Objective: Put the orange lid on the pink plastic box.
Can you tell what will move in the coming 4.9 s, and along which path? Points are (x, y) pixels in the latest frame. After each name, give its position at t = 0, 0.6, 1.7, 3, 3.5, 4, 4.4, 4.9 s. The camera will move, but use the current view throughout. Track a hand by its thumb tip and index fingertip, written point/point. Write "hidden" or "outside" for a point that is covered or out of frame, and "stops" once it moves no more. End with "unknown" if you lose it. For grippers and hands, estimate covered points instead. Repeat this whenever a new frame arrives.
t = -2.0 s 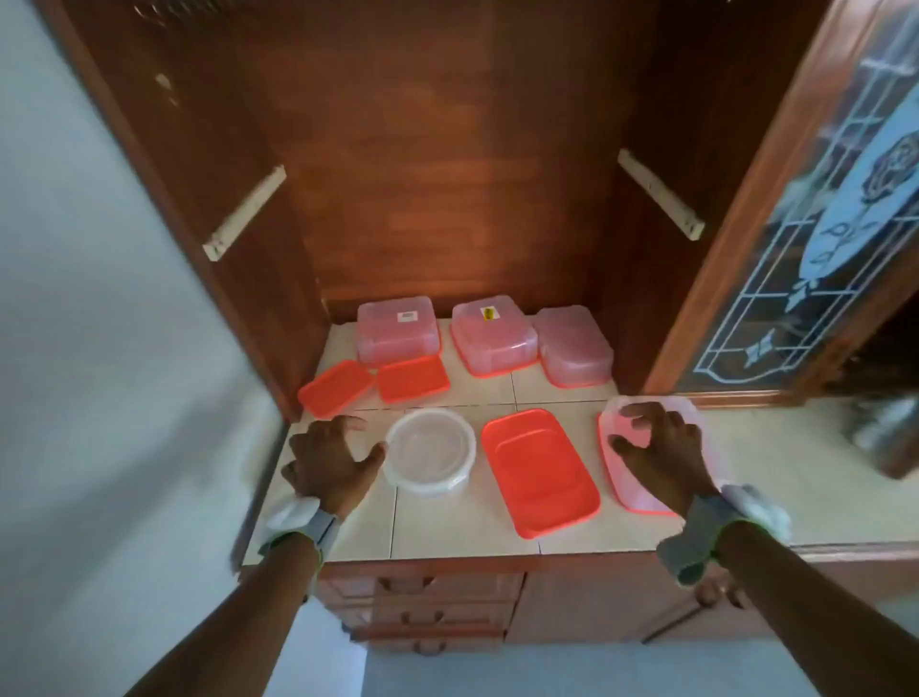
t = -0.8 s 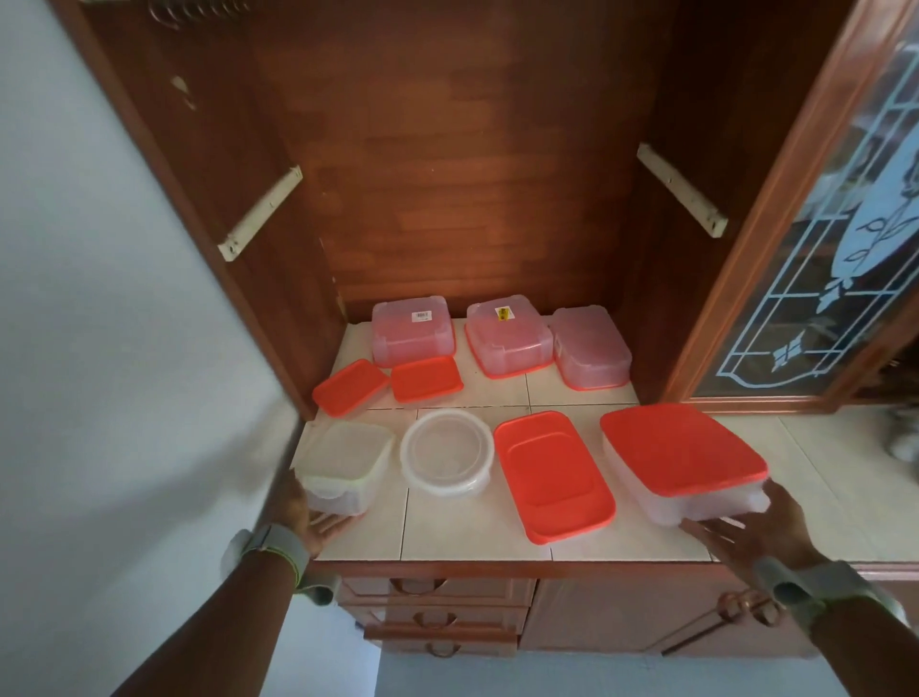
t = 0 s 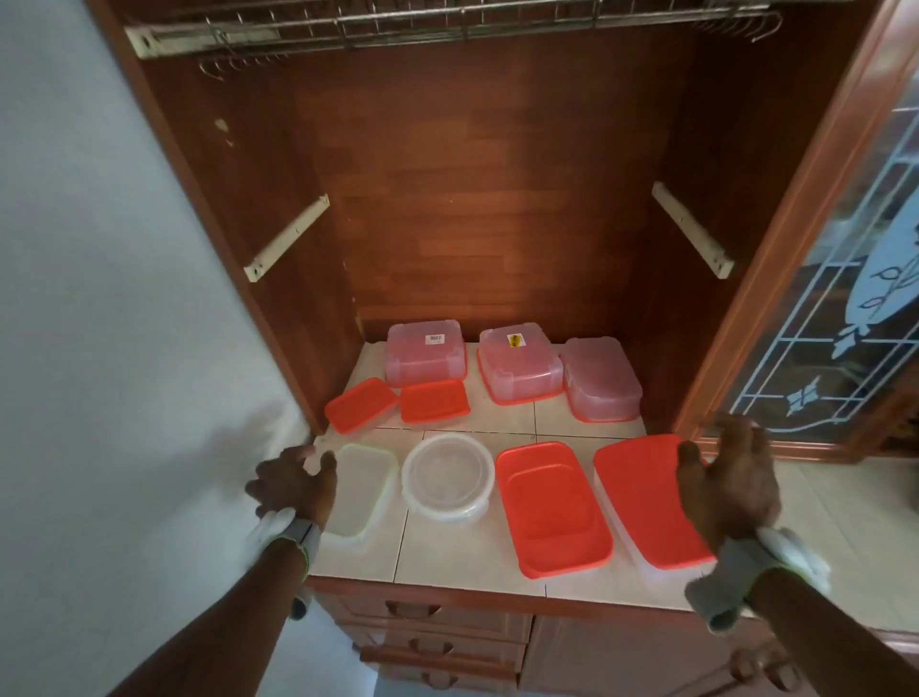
small orange-lidded box: (360, 407) (360, 407) (360, 407) (384, 417) (386, 411) (385, 408) (385, 400) (376, 396)
square pink box with orange lid: (520, 362) (502, 351) (508, 352) (501, 365) stops
left hand: (331, 456)/(312, 458) (413, 371)/(406, 325) (373, 322)/(394, 372) (399, 445)/(392, 411) (405, 440)/(391, 405) (405, 436)/(392, 405) (407, 426)/(394, 394) (408, 415)/(393, 377)
right hand: (687, 437)/(708, 421) (486, 368)/(537, 338) (541, 352)/(520, 371) (562, 401)/(599, 369) (607, 354)/(605, 384) (595, 378)/(628, 392) (485, 380)/(492, 338) (445, 436)/(427, 362)

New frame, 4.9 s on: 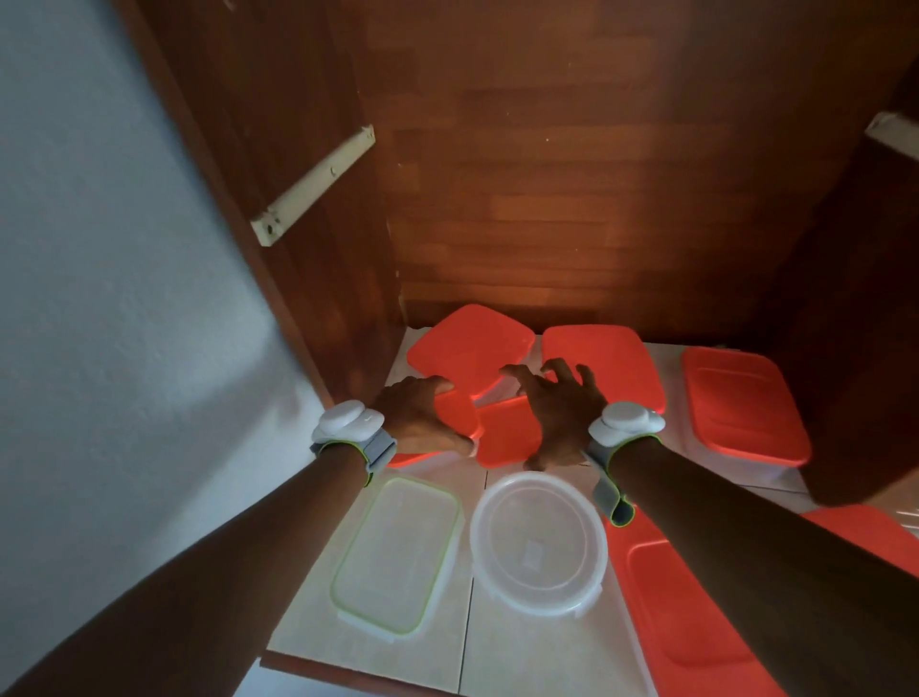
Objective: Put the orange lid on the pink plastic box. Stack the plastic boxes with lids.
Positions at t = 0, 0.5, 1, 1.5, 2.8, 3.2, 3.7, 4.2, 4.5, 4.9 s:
clear box with green-rimmed lid: (398, 556) (398, 556) (398, 556) (398, 556) (413, 546) (423, 482) (425, 461) (553, 538) (548, 544) (511, 517)
round clear lidded container: (538, 543) (538, 543) (538, 543) (538, 543) (538, 543) (538, 543) (538, 543) (538, 543) (538, 543) (510, 554)
small orange-lidded box: (442, 423) (529, 320) (656, 324) (591, 415) (378, 482) (409, 415) (413, 387) (560, 447) (556, 454) (514, 425)
small orange-lidded box: (510, 431) (504, 379) (643, 416) (597, 491) (400, 527) (415, 457) (417, 433) (558, 505) (552, 516) (512, 480)
left hand: (485, 450)/(454, 384) (562, 369)/(520, 256) (686, 268)/(603, 340) (648, 373)/(559, 416) (352, 503)/(333, 541) (379, 405)/(361, 420) (382, 370)/(372, 396) (544, 429)/(497, 447) (469, 413)/(486, 446) (450, 424)/(481, 453)
right hand: (528, 473)/(503, 367) (523, 411)/(585, 213) (744, 427)/(759, 202) (632, 354)/(624, 398) (400, 467)/(419, 467) (427, 407)/(430, 413) (442, 384)/(453, 397) (609, 458)/(608, 480) (619, 474)/(603, 522) (560, 438)/(540, 452)

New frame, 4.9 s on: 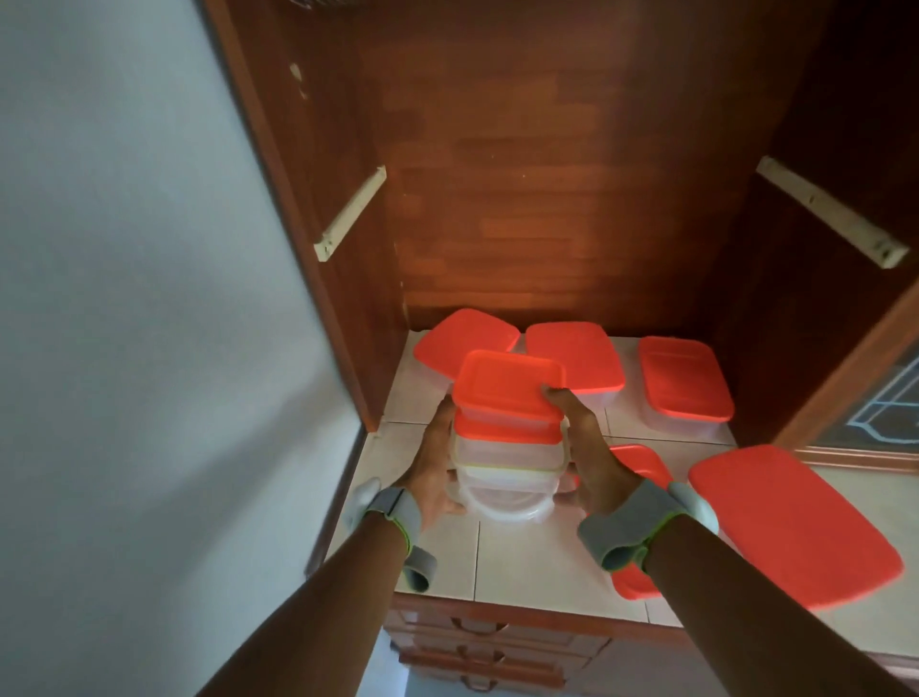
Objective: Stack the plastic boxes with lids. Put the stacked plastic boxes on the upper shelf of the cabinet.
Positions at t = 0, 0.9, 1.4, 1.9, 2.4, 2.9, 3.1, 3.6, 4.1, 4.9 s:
clear box with green-rimmed lid: (508, 460) (475, 450) (480, 417) outside hidden hidden hidden hidden hidden hidden
round clear lidded container: (507, 497) (475, 487) (481, 462) (534, 156) hidden hidden hidden hidden outside outside
small orange-lidded box: (508, 388) (472, 381) (475, 334) hidden hidden hidden hidden hidden hidden hidden
small orange-lidded box: (508, 428) (472, 420) (474, 381) outside hidden hidden hidden hidden hidden hidden
left hand: (463, 385)/(484, 413) (390, 393)/(423, 396) (424, 376)/(436, 373) outside unknown
right hand: (542, 388)/(528, 405) (549, 400)/(525, 397) (538, 379)/(508, 365) outside unknown

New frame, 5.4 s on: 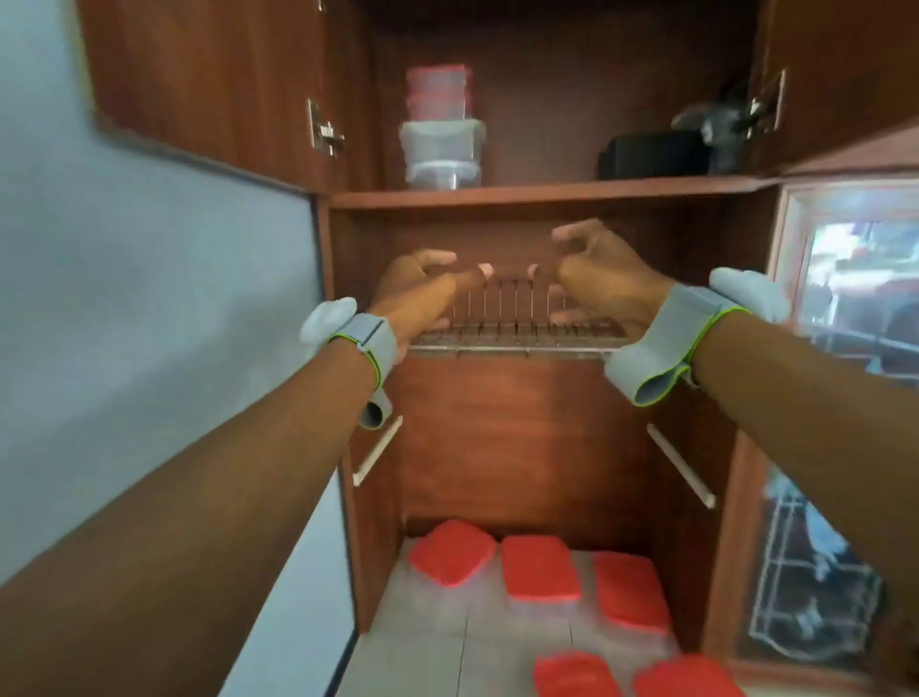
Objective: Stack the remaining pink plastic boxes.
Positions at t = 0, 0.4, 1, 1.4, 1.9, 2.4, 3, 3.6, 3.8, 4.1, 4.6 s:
square pink box with orange lid: (452, 553) (452, 553) (452, 553) (452, 553) (452, 553) (452, 553) (476, 593) (485, 592) (493, 593) (532, 598) outside
square pink box with orange lid: (540, 571) (540, 571) (540, 571) (540, 571) (524, 538) (453, 537) (489, 564) (496, 561) (498, 561) (534, 554) (711, 670)
left hand: (495, 261)/(463, 254) (531, 578)/(500, 547) (558, 662)/(532, 643) (530, 589)/(501, 580) (498, 533)/(493, 525) (431, 516)/(420, 510) (494, 577)/(490, 597) (476, 544)/(470, 547) (481, 554)/(473, 564) (512, 551)/(504, 555) (698, 672)/(665, 690)
right hand: (526, 266)/(548, 233) (608, 584)/(627, 550) (600, 669)/(611, 641) (554, 587)/(580, 567) (536, 537)/(550, 546) (459, 542)/(481, 549) (504, 537)/(505, 538) (514, 551)/(521, 567) (517, 553)/(521, 571) (553, 547)/(555, 563) (726, 642)/(725, 658)

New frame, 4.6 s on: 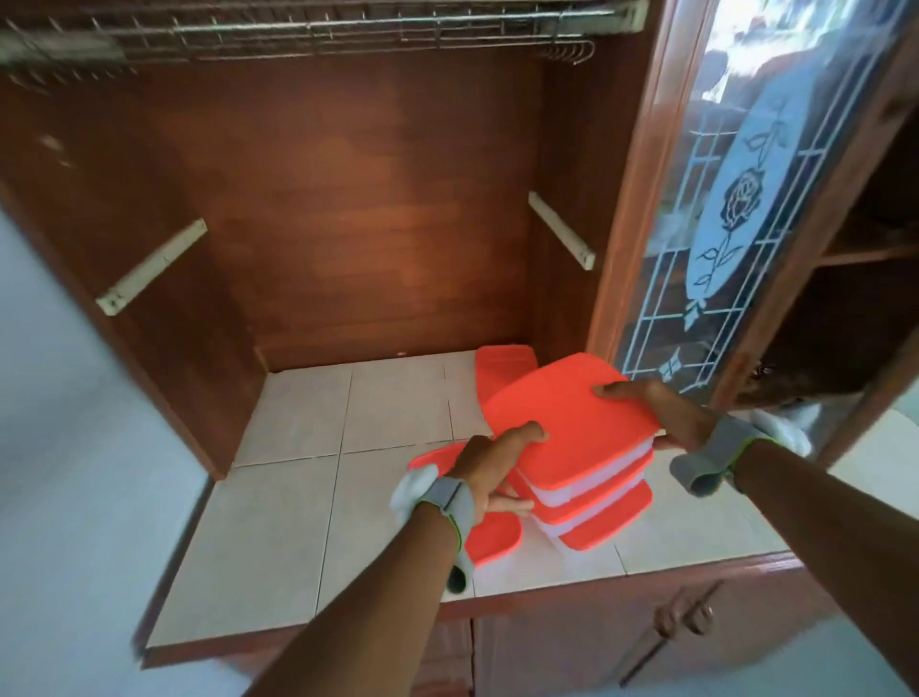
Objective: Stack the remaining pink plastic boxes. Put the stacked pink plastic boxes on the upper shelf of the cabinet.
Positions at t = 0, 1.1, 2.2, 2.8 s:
square pink box with orange lid: (582, 492) (592, 487) (639, 505) (600, 370)
square pink box with orange lid: (572, 423) (605, 427) (637, 431) (590, 235)
large pink box with orange lid: (596, 523) (571, 528) (602, 530) (545, 415)
left hand: (557, 429)/(528, 449) (578, 400)/(557, 422) (564, 407)/(596, 421) (480, 209)/(555, 280)
right hand: (589, 394)/(588, 407) (634, 431)/(638, 461) (708, 445)/(655, 436) (712, 235)/(618, 264)

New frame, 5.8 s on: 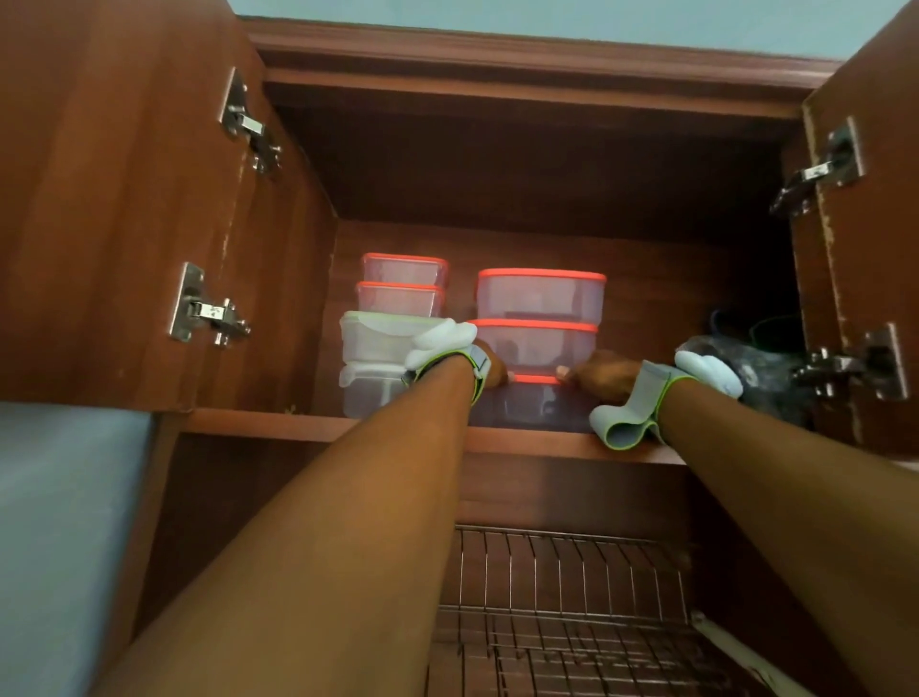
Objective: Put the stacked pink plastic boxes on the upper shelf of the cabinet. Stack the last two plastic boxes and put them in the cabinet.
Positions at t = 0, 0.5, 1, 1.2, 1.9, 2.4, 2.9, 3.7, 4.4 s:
square pink box with orange lid: (536, 346) (564, 350) hidden hidden hidden hidden hidden hidden hidden
square pink box with orange lid: (540, 296) (575, 292) hidden hidden hidden hidden hidden hidden hidden
large pink box with orange lid: (531, 402) (576, 412) hidden hidden hidden hidden hidden hidden hidden
right hand: (557, 370)/(561, 387) (656, 405)/(657, 355) outside unknown

